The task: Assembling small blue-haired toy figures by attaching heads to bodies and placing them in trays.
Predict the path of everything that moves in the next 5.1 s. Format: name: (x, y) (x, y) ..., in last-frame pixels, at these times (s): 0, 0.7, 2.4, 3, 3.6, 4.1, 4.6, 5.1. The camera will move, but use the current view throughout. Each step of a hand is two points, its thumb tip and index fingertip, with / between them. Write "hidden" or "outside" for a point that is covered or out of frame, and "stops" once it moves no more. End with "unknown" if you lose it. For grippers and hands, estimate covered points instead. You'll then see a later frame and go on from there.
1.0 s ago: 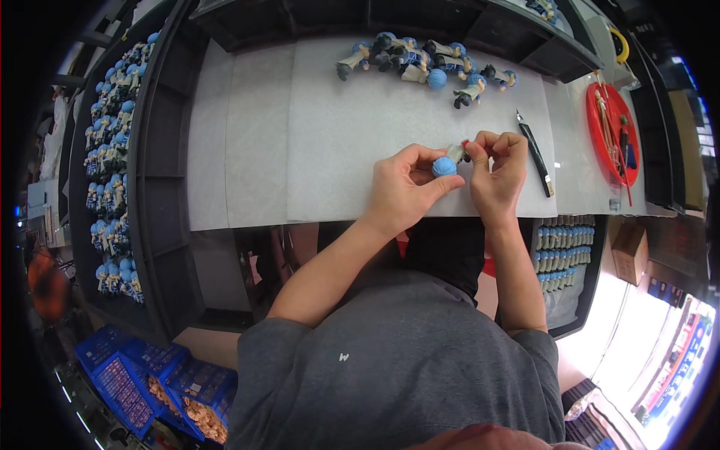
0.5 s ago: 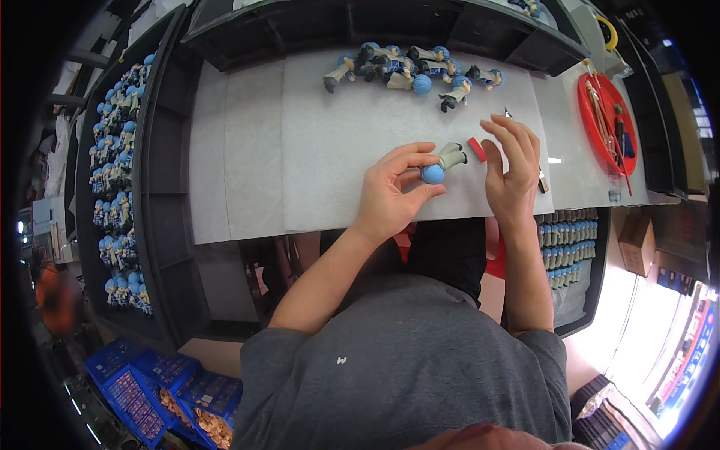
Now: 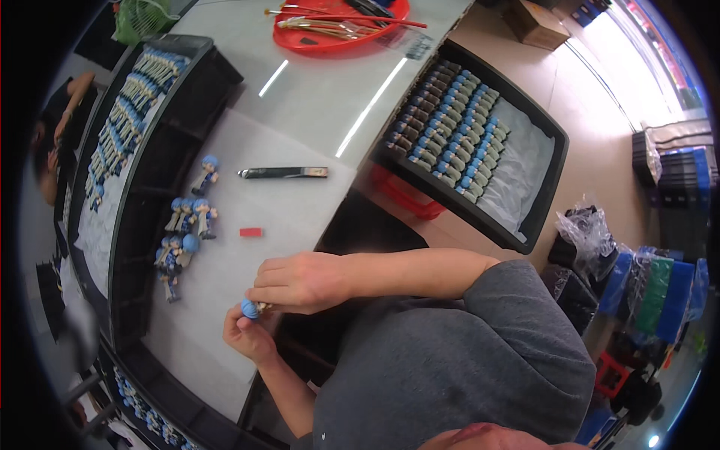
blue-haired toy figure: (258, 307) (503, 120) hidden hidden hidden hidden hidden hidden
blue-haired toy figure: (204, 217) (204, 217) (218, 261) (228, 275) (225, 279) (229, 274) (231, 275) (232, 282)
left hand: (240, 322)/(249, 306) (240, 302)/(245, 295) (215, 289)/(203, 271) (205, 297)/(206, 281) (206, 301)/(203, 281) (211, 300)/(199, 281) (212, 300)/(204, 282) (224, 302)/(213, 284)
right hand: (277, 300)/(253, 290) (506, 121)/(505, 113) (232, 279)/(220, 258) (240, 289)/(226, 279) (235, 291)/(216, 265) (240, 284)/(221, 260) (244, 286)/(222, 262) (241, 282)/(224, 269)

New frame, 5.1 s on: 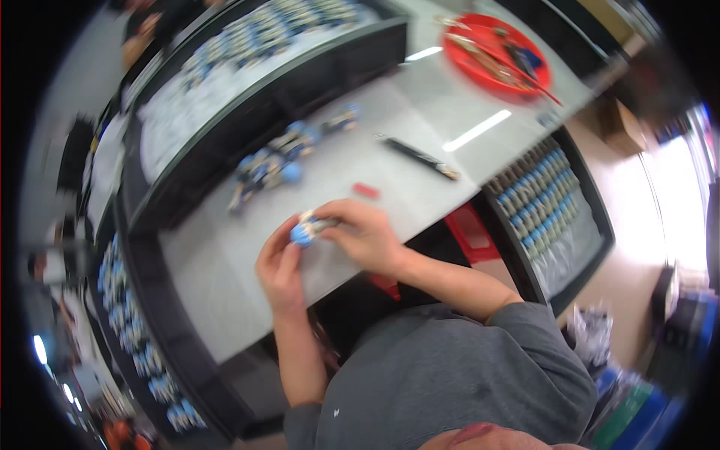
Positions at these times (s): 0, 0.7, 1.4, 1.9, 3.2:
blue-haired toy figure: (313, 228) (577, 203) hidden hidden hidden
blue-haired toy figure: (341, 119) (341, 119) (341, 119) (344, 116) (308, 222)
left hand: (295, 242)/(290, 221) (276, 242)/(272, 226) (310, 230)/(306, 217) (347, 125)/(344, 101) (285, 221)/(292, 202)
right hand: (331, 231)/(323, 211) (577, 204)/(582, 202) (581, 196)/(589, 195) (495, 170)/(495, 154) (330, 226)/(321, 210)

